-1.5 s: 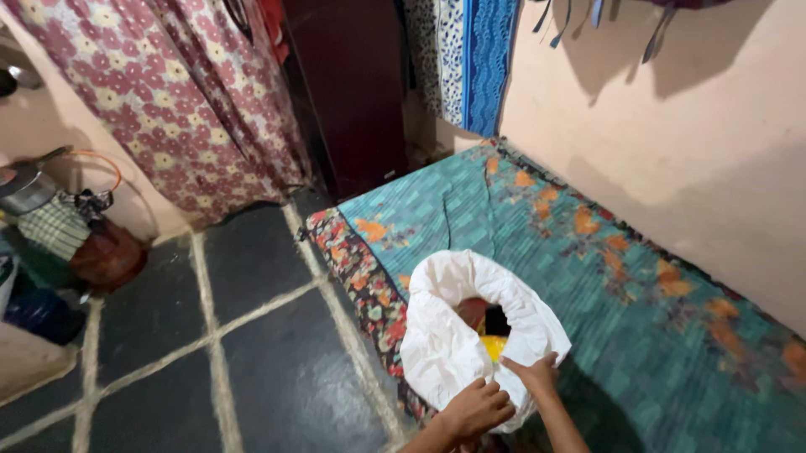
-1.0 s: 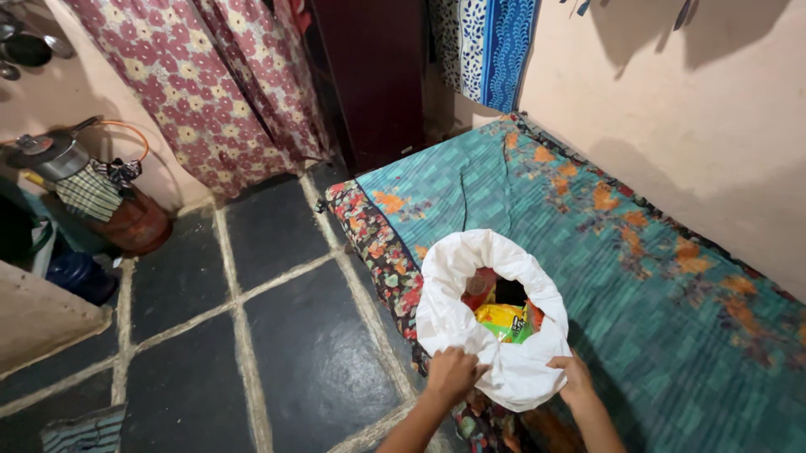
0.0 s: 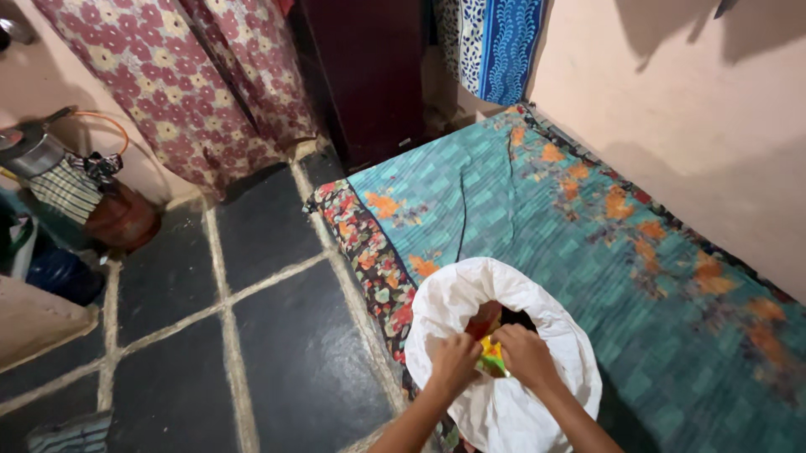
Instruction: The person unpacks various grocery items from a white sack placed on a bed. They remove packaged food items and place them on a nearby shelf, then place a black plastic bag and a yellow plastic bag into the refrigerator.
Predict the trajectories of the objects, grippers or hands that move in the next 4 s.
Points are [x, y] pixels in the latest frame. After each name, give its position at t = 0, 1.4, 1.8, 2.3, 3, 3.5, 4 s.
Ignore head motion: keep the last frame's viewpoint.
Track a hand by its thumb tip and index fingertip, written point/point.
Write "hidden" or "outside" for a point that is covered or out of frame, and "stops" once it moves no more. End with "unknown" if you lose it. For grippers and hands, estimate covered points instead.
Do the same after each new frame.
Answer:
white woven sack: [501, 356] [514, 370] [527, 355] [525, 358] [533, 394] stops
orange Kesari Rawa packet: [546, 357] [546, 357] [546, 357] [552, 365] [561, 350] [561, 329] [569, 298]
left hand: [480, 368]/[477, 345] outside/[480, 439] [500, 389]/[508, 361] [471, 373]/[471, 364] [557, 389]/[530, 334] [547, 346]/[541, 315] [551, 334]/[552, 299]
right hand: [504, 349]/[497, 339] outside/[524, 432] [566, 350]/[560, 335] [555, 347]/[555, 346] [601, 330]/[599, 322] [540, 259]/[551, 253] [657, 329]/[693, 303]

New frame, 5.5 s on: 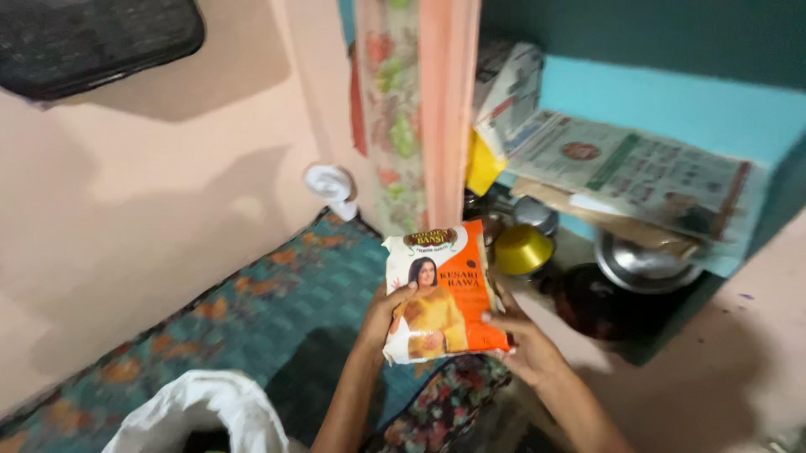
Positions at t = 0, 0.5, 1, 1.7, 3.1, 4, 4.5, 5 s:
orange Kesari Rawa packet: [442, 293] [598, 237] [672, 219] [689, 196] [737, 191] [729, 186] stops
left hand: [415, 286]/[420, 274] [593, 237]/[575, 201] [664, 231]/[634, 191] [652, 199]/[662, 163] [698, 205]/[717, 183] [683, 209]/[698, 183] [656, 244]/[668, 217] [501, 281]/[492, 248]
right hand: [487, 316]/[486, 280] [633, 276]/[648, 226] [708, 240]/[729, 202] [720, 205]/[734, 183] [702, 204]/[720, 177] [695, 215]/[713, 191] [665, 256]/[687, 239] [516, 283]/[506, 248]

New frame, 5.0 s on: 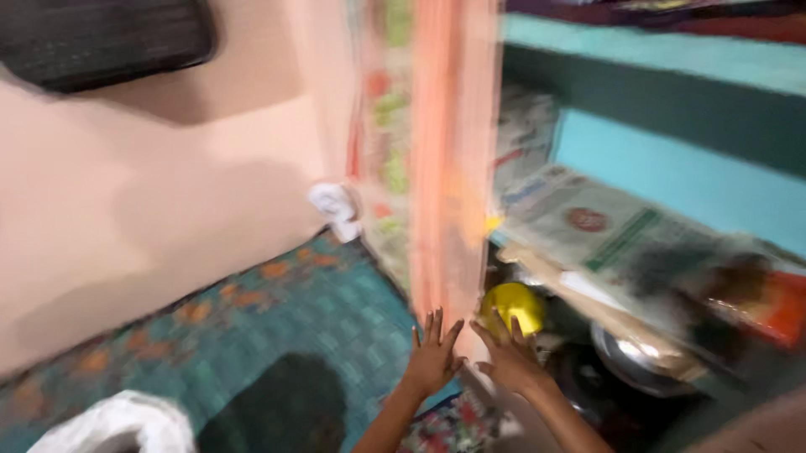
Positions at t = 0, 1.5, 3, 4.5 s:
white woven sack: [113, 430] outside outside outside
left hand: [464, 360]/[460, 319] outside outside outside
right hand: [478, 367]/[475, 322] outside outside outside

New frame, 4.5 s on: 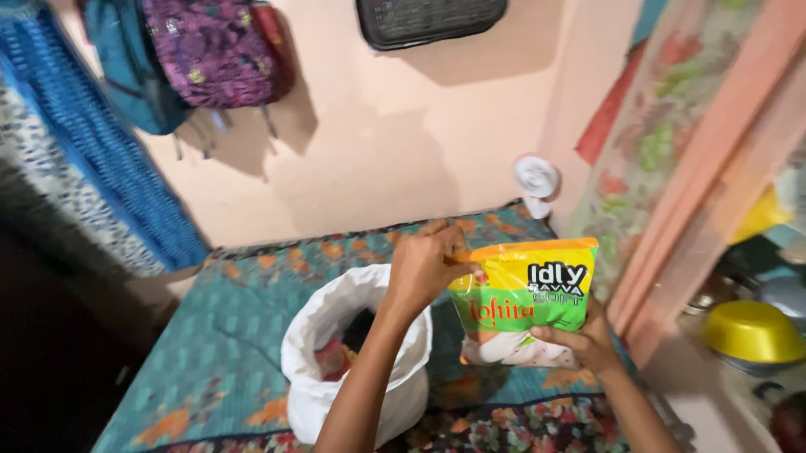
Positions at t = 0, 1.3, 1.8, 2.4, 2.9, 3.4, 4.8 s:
green and yellow Idly Ravva packet: [525, 303] outside outside outside outside outside outside
left hand: [477, 274]/[452, 255] outside outside outside outside outside outside
right hand: [538, 332]/[540, 302] outside outside outside outside outside outside

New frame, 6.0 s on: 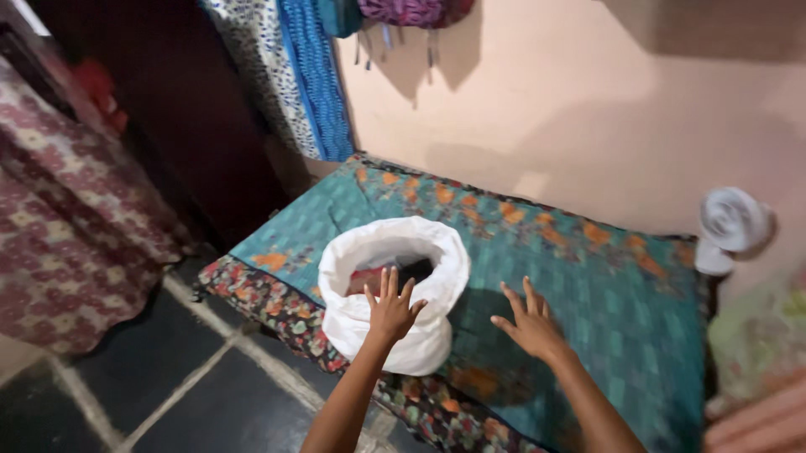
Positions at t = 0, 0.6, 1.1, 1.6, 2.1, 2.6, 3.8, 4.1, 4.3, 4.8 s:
white woven sack: [393, 294] [393, 294] [400, 304] [400, 292] [397, 284] [397, 285] [381, 268] stops
red and yellow vermicelli packet: [369, 279] [369, 279] [369, 279] [369, 279] [369, 284] [366, 279] [399, 216] [480, 240] [561, 289] outside
left hand: [425, 303]/[411, 280] [372, 325]/[360, 330] [371, 332]/[371, 330] [345, 286]/[340, 273] [341, 285]/[344, 272] [344, 295]/[346, 270] [414, 266]/[411, 230] [470, 282]/[469, 237] [540, 306]/[532, 268] [737, 415]/[742, 381]
right hand: [495, 320]/[506, 286] [382, 314]/[387, 290] [401, 342]/[411, 345] [396, 308]/[399, 299] [376, 279]/[380, 274] [380, 288]/[388, 289] [470, 216]/[492, 191] [488, 313]/[543, 283] [557, 343]/[600, 323] outside

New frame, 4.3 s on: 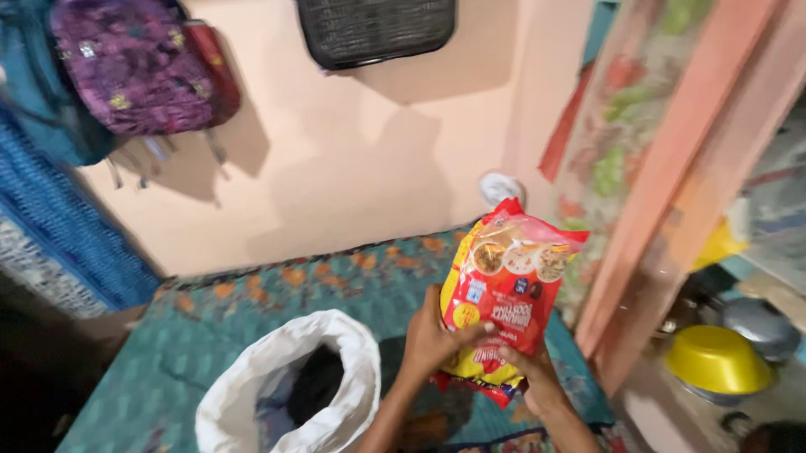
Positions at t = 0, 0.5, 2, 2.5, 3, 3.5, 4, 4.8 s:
red and yellow vermicelli packet: [506, 302] [648, 312] outside outside outside outside outside outside
left hand: [484, 326]/[453, 299] [626, 315]/[607, 293] outside/[805, 211] outside outside outside outside outside
right hand: [505, 347]/[514, 311] [664, 354]/[663, 329] outside outside outside outside outside outside

